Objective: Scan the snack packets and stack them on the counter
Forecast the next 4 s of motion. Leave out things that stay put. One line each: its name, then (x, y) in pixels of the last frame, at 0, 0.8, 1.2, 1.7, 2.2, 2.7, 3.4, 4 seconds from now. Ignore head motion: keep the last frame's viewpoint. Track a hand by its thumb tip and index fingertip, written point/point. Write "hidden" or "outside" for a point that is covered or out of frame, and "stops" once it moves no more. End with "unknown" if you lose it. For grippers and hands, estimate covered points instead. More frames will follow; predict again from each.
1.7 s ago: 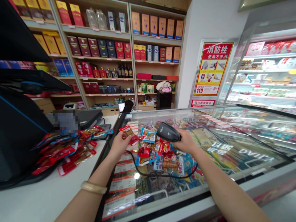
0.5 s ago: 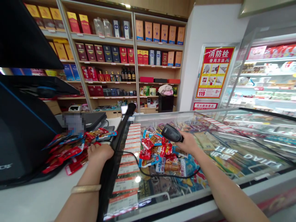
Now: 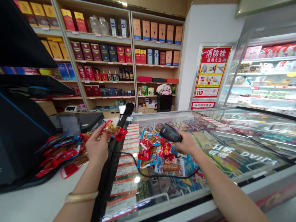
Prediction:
black handheld barcode scanner: (170, 133) (162, 149) (161, 150) (161, 151) (174, 130) (172, 131) (170, 135) (170, 134)
red snack packet: (115, 131) (125, 151) (129, 152) (128, 152) (146, 145) (137, 146) stops
red snack packet: hidden hidden hidden hidden (99, 132) (99, 132) (99, 132) (116, 127)
left hand: (107, 133)/(106, 125) (128, 137)/(130, 131) (131, 137)/(135, 132) (131, 138)/(135, 132) (145, 129)/(143, 126) (136, 130)/(136, 125) (97, 135)/(98, 134) (115, 130)/(116, 127)
right hand: (173, 141)/(172, 138) (166, 156)/(165, 153) (164, 158)/(163, 155) (164, 157)/(162, 153) (176, 137)/(175, 133) (176, 139)/(174, 134) (174, 142)/(172, 138) (172, 141)/(171, 137)

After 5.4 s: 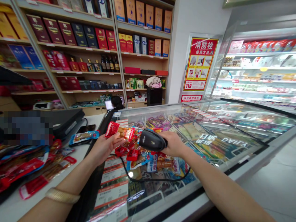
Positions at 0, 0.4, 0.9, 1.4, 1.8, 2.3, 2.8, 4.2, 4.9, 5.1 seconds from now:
black handheld barcode scanner: (152, 141) (157, 134) (162, 128) (162, 129) (161, 128) (161, 129) (154, 140) (164, 126) (162, 129) (161, 130)
red snack packet: (120, 132) (123, 137) (120, 140) (120, 140) (120, 140) (120, 140) hidden hidden hidden hidden
blue snack packet: (84, 137) (84, 137) (93, 134) (93, 137) (92, 136) (95, 129) (119, 137) (130, 134) (122, 139) (122, 139)
red snack packet: hidden hidden hidden hidden hidden hidden (85, 138) (85, 138) (90, 135) (90, 137)
left hand: (121, 134)/(120, 134) (124, 134)/(123, 134) (96, 137)/(93, 125) (89, 142)/(91, 137) (86, 142)/(88, 136) (92, 129)/(100, 122) (117, 133)/(125, 128) (128, 133)/(129, 127) (91, 139)/(83, 137) (90, 140)/(84, 140)
right hand: (157, 148)/(154, 142) (160, 141)/(158, 136) (164, 135)/(165, 133) (164, 136)/(164, 132) (164, 136)/(163, 132) (163, 137)/(162, 132) (158, 147)/(155, 141) (165, 134)/(165, 131) (165, 137)/(164, 132) (164, 138)/(163, 134)

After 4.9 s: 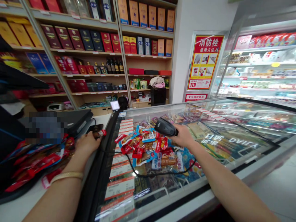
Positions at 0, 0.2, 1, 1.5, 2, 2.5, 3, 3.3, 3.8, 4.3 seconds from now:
black handheld barcode scanner: (166, 128) (164, 129) (163, 130) (160, 138) (157, 141) (161, 133) (164, 129) (165, 129) (164, 132) (164, 131)
red snack packet: (99, 134) (98, 136) (114, 128) (125, 131) (126, 132) (128, 131) (125, 139) stops
left hand: (99, 138)/(92, 136) (98, 138)/(93, 138) (110, 127)/(116, 125) (125, 137)/(125, 127) (127, 138)/(128, 128) (131, 137)/(129, 127) (134, 137)/(135, 129) (101, 124)/(100, 117) (37, 139)/(27, 137) (42, 126)/(36, 121)
right hand: (168, 136)/(167, 131) (168, 136)/(167, 133) (165, 138)/(164, 133) (164, 144)/(160, 137) (163, 147)/(160, 142) (165, 140)/(162, 134) (167, 136)/(167, 133) (168, 136)/(167, 132) (166, 138)/(165, 134) (166, 138)/(164, 133)

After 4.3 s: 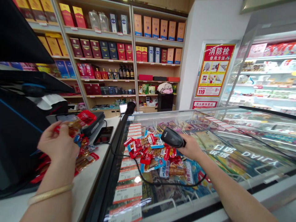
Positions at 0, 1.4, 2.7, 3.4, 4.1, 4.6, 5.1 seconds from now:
black handheld barcode scanner: (173, 138) (161, 155) (175, 135) (172, 139) (172, 140) (167, 149) (164, 159)
red snack packet: (74, 125) (123, 143) (140, 140) (140, 140) (140, 140) hidden hidden
blue snack packet: hidden hidden (62, 145) (84, 134) (101, 126) (111, 145) (118, 165)
left hand: (67, 125)/(63, 120) (134, 138)/(138, 130) (134, 136)/(134, 127) unknown
right hand: (175, 145)/(173, 139) (168, 160)/(163, 154) (176, 143)/(175, 138) (175, 146)/(173, 141) (174, 147)/(172, 142) (170, 155)/(168, 150) (167, 168)/(163, 157)

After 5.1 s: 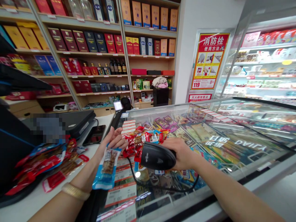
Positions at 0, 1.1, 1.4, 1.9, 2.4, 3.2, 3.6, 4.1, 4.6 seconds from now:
black handheld barcode scanner: (158, 157) (166, 136) (174, 123) (169, 128) (167, 130) (165, 132) (165, 133) (161, 138) (161, 138)
blue snack packet: (107, 168) (116, 166) (149, 133) (148, 137) (148, 137) (148, 137) (148, 137) hidden hidden
blue snack packet: hidden hidden hidden hidden (45, 146) (80, 128) (116, 131) (125, 132) (129, 132)
left hand: (115, 127)/(120, 131) (120, 125)/(127, 130) (144, 112)/(144, 120) (119, 124)/(118, 123) (42, 150)/(42, 148) (78, 129)/(81, 125) (119, 135)/(115, 131) (124, 137)/(120, 136) (127, 139)/(122, 137)
right hand: (162, 166)/(157, 154) (169, 146)/(165, 141) (176, 132)/(175, 128) (172, 136)/(171, 132) (170, 139)/(169, 134) (169, 140)/(167, 135) (168, 141)/(166, 135) (165, 147)/(162, 142) (165, 147)/(161, 142)

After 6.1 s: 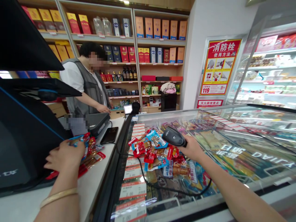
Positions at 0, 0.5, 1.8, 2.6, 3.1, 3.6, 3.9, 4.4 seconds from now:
black handheld barcode scanner: (174, 137) (173, 139) (169, 144) (164, 149) (164, 149) (176, 134) stops
blue snack packet: (77, 141) (80, 139) (127, 133) (133, 136) (134, 136) (143, 139) (144, 140) (142, 141)
left hand: (85, 141)/(72, 142) (84, 142)/(73, 139) (121, 136)/(127, 132) (129, 137)/(136, 139) (129, 137)/(136, 138) (140, 144)/(140, 134) (140, 145)/(139, 133) (92, 138)/(85, 133)
right hand: (176, 145)/(175, 142) (176, 147)/(173, 142) (173, 151)/(170, 145) (169, 155)/(166, 149) (169, 156)/(167, 151) (178, 142)/(177, 136) (178, 141)/(178, 138) (178, 143)/(177, 139)

